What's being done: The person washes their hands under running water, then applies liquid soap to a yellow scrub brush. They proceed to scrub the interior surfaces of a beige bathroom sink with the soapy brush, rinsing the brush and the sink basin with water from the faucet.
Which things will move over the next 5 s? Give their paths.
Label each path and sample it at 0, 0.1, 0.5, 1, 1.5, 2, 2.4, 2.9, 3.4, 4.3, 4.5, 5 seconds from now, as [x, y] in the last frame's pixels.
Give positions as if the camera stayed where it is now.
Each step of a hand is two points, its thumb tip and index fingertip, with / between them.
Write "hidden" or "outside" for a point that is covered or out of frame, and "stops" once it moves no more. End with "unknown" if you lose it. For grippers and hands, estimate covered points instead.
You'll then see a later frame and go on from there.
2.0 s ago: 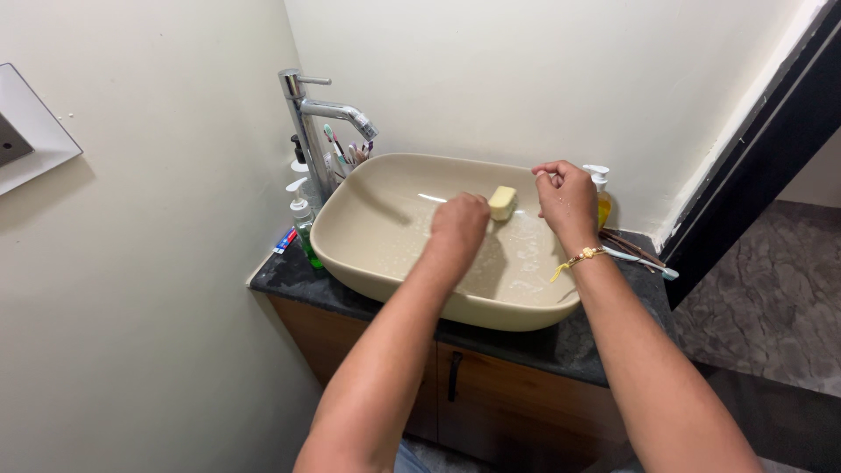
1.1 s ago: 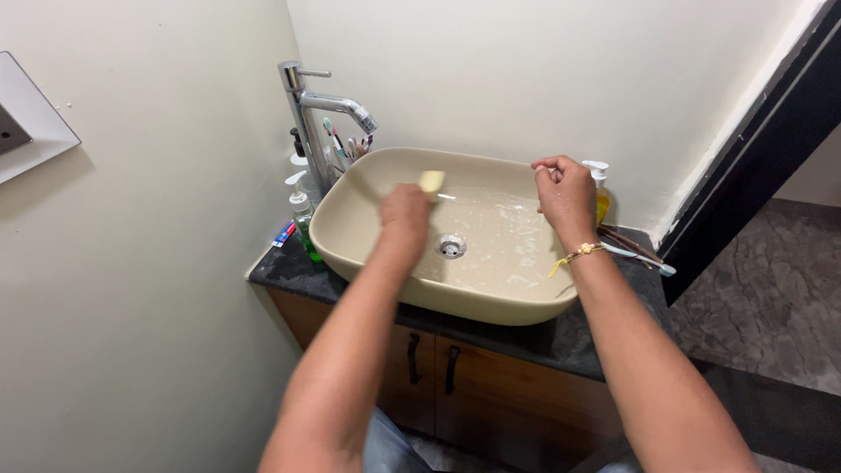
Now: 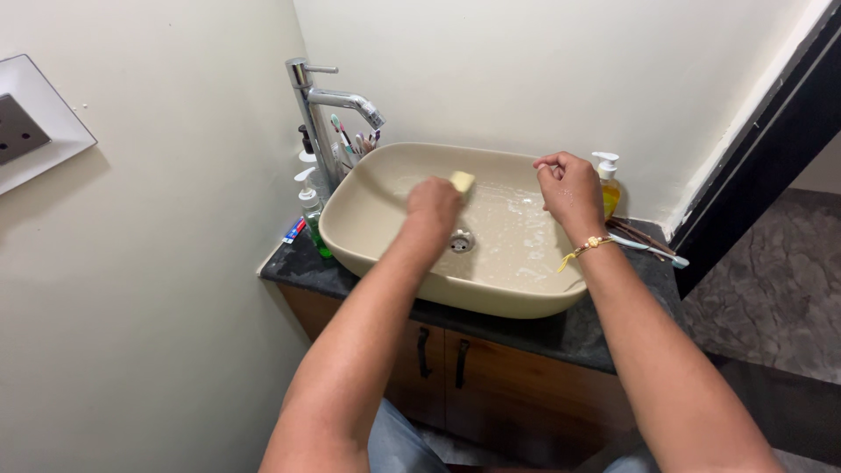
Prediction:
yellow scrub brush: [460, 184] [410, 174] [492, 193] [476, 200] [477, 178] [461, 193] [415, 235] [404, 216] [400, 226] [401, 207] [413, 234] [401, 224]
left hand: [441, 203]/[440, 201] [402, 196]/[400, 191] [470, 218]/[472, 211] [455, 221]/[455, 215] [488, 207]/[479, 201] [503, 167]/[499, 206] [409, 148]/[418, 167] [350, 141]/[384, 162] [359, 138]/[389, 165] [369, 137]/[390, 169] stops
right hand: [542, 166]/[534, 169] [543, 168]/[536, 171] [543, 170]/[534, 173] [537, 178]/[529, 179] [494, 212]/[484, 217] [507, 212]/[494, 216] [445, 227]/[450, 230] [432, 209]/[435, 214] [423, 219]/[425, 223] [432, 207]/[433, 211] [453, 227]/[458, 233] [430, 215]/[431, 219]

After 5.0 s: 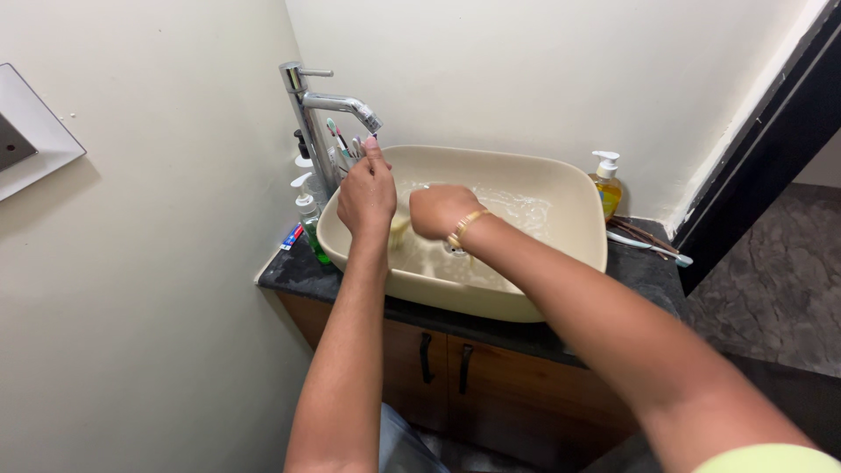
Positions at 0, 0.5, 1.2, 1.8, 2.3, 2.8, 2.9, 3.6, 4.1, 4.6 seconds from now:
yellow scrub brush: [401, 226] [404, 232] [427, 261] [461, 264] [497, 274] [525, 223] [530, 259] [508, 286] [492, 263] [436, 184]
left hand: [372, 139]/[388, 170] [379, 142]/[388, 170] [387, 145]/[391, 179] [403, 152]/[399, 188] [408, 156]/[402, 193] [410, 157]/[401, 194] [413, 159]/[402, 195] [424, 158]/[413, 194] [388, 144]/[393, 180] [388, 146]/[390, 181]
right hand: [430, 216]/[431, 221] [429, 227]/[435, 231] [453, 256]/[474, 263] [499, 259]/[507, 256] [538, 261]/[544, 263] [560, 224]/[574, 233] [576, 262]/[590, 266] [569, 302]/[573, 305] [530, 256]/[542, 263] [461, 191]/[457, 193]

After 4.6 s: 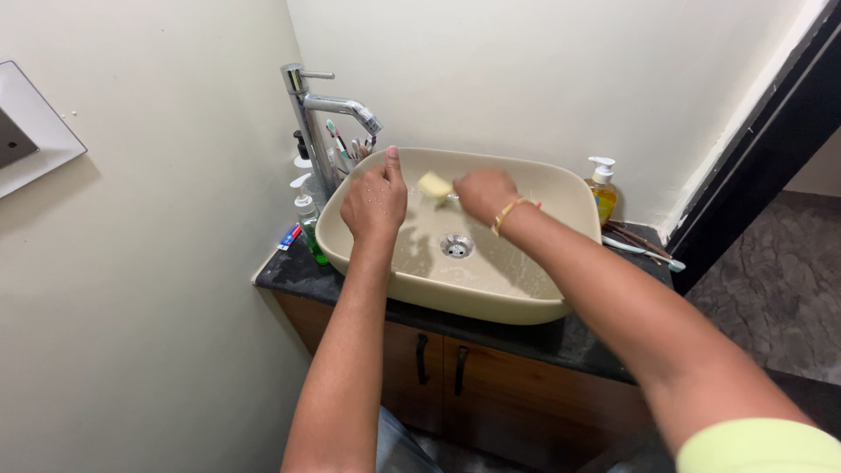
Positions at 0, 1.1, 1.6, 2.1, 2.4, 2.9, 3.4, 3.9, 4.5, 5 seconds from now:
yellow scrub brush: [438, 188] [500, 215] [449, 248] [438, 230] [491, 231] [496, 204] [400, 200] [401, 181] [413, 178] [421, 180]
left hand: [392, 149]/[393, 184] [399, 153]/[400, 191] [403, 156]/[400, 195] [420, 167]/[412, 200] [474, 206]/[472, 203] [523, 208]/[533, 203] [393, 212]/[385, 200] [412, 200]/[406, 203] [412, 197]/[411, 199] [420, 199]/[416, 201]
right hand: [462, 195]/[457, 197] [527, 236]/[529, 238] [495, 253]/[491, 258] [477, 229]/[480, 218] [537, 225]/[529, 224] [519, 199]/[524, 192] [478, 201]/[472, 194] [535, 163]/[530, 162] [544, 152]/[539, 151] [545, 152]/[540, 149]

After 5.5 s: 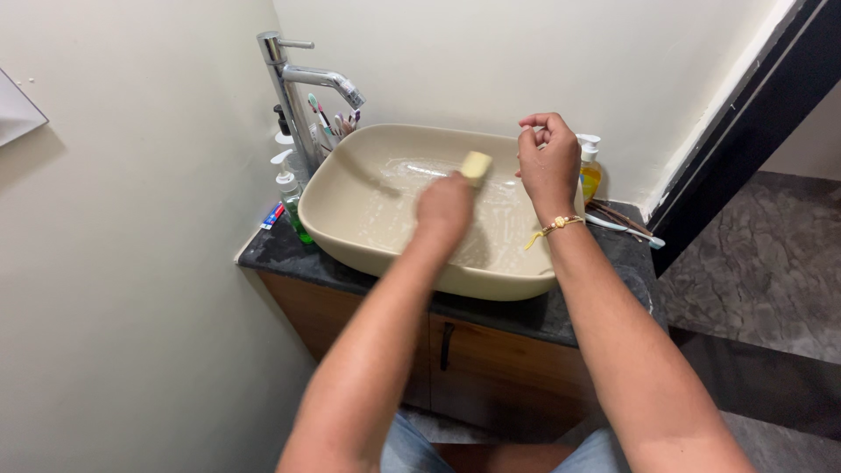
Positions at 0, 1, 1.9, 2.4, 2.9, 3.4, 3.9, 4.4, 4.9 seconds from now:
yellow scrub brush: [473, 168] [510, 196] [505, 195] [507, 210] [502, 204] [504, 200] [512, 198] [501, 234] [477, 252]
left hand: [458, 191]/[456, 189] [479, 210]/[479, 211] [485, 199]/[476, 189] [479, 211]/[480, 213] [476, 203]/[476, 206] [480, 201]/[479, 193] [487, 200]/[484, 187] [463, 236]/[465, 223] [444, 248]/[447, 236]
right hand: [528, 128]/[523, 126] [532, 127]/[527, 124] [502, 202]/[488, 187] [514, 211]/[498, 202] [505, 202]/[498, 200] [503, 189]/[495, 188] [508, 188]/[502, 192] [504, 225]/[495, 222] [490, 247]/[478, 236]

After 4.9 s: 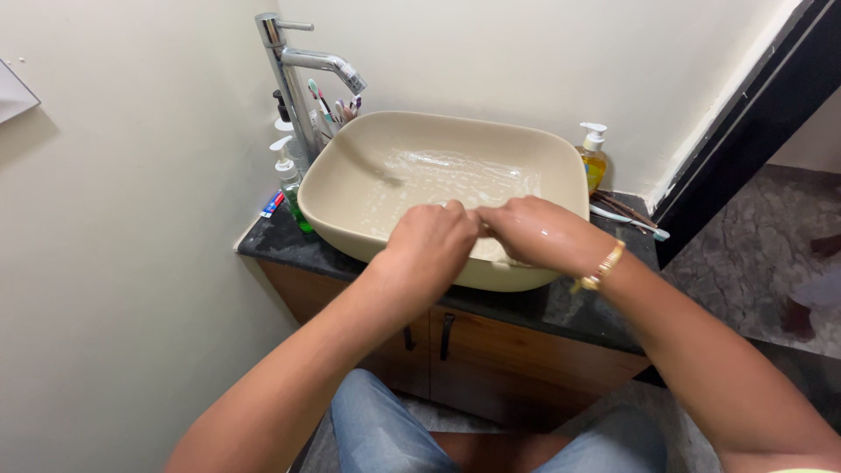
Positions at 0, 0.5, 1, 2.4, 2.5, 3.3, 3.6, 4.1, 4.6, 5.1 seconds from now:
yellow scrub brush: [486, 242] [420, 218] [444, 224] [390, 223] [379, 225] [397, 200] [408, 151] [406, 151] [395, 161] [415, 178]
left hand: [452, 238]/[455, 226] [392, 206]/[368, 196] [494, 236]/[491, 238] [464, 211]/[461, 216] [463, 219]/[447, 224] [391, 174]/[406, 168] [372, 151]/[370, 153] [356, 149]/[363, 157] [365, 153]/[367, 162] [408, 152]/[405, 159]
right hand: [499, 237]/[486, 226] [412, 224]/[415, 218] [488, 242]/[468, 224] [482, 219]/[475, 207] [479, 223]/[465, 206] [427, 191]/[412, 187] [455, 149]/[438, 144] [448, 149]/[431, 143] [430, 163]/[423, 158] [424, 182]/[414, 181]

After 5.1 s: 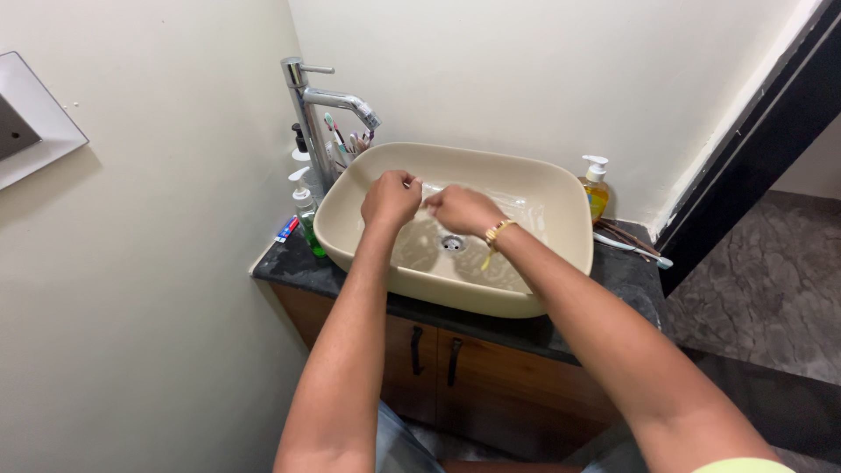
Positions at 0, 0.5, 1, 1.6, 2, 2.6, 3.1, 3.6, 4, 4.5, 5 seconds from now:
yellow scrub brush: [423, 205] [408, 244] [424, 256] [451, 227] [444, 212] [434, 221] [450, 225] [400, 182] [433, 190] [418, 195] [454, 203]
left hand: [418, 181]/[414, 187] [403, 183]/[400, 186] [406, 186]/[402, 189] [454, 209]/[453, 197] [439, 191]/[428, 186] [436, 190]/[430, 220] [418, 231]/[418, 237] [402, 204]/[397, 204] [425, 207]/[425, 211] [397, 208]/[398, 211] [428, 216]/[429, 219]
right hand: [432, 209]/[422, 208] [427, 237]/[420, 233] [465, 250]/[465, 250] [467, 224]/[466, 207] [447, 205]/[441, 196] [429, 221]/[435, 197] [503, 185]/[514, 181] [509, 187]/[519, 184] [525, 186]/[535, 186] [518, 208]/[520, 207] [514, 214]/[512, 211]

